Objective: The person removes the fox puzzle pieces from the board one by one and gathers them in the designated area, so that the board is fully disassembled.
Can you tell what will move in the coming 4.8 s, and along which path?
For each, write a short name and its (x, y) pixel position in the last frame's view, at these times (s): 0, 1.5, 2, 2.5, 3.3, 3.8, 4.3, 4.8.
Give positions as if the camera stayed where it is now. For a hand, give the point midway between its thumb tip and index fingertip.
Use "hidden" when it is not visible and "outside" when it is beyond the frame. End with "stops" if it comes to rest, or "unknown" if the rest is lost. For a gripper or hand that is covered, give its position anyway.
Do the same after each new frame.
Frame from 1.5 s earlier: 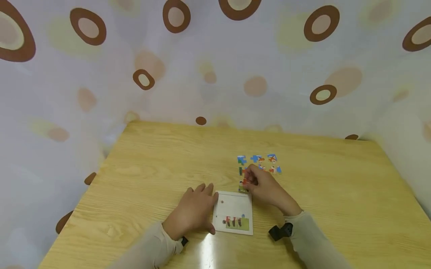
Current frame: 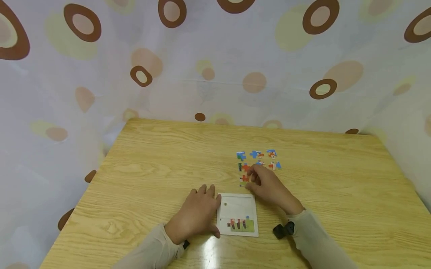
puzzle piece with dark fox legs: (237, 224) (236, 225) (241, 224) (265, 183) stops
white square puzzle board: (238, 215) (236, 215) (236, 215) (237, 215) (233, 214) (228, 212) stops
left hand: (224, 213) (233, 215) (233, 215) (232, 214) (228, 214) (230, 208) (238, 208) (236, 209)
right hand: (250, 180) (245, 224) (248, 219) (270, 181) (269, 179) (265, 184) (244, 211) (243, 220)

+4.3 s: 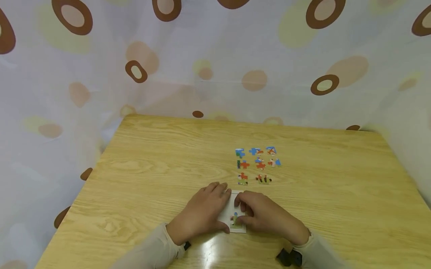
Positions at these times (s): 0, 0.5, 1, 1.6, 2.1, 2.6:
green corner puzzle piece with blue tab: (236, 220) (237, 221) (237, 220) (278, 179) stops
right hand: (241, 211) (240, 220) (240, 215) (277, 177) (281, 174) (283, 175)

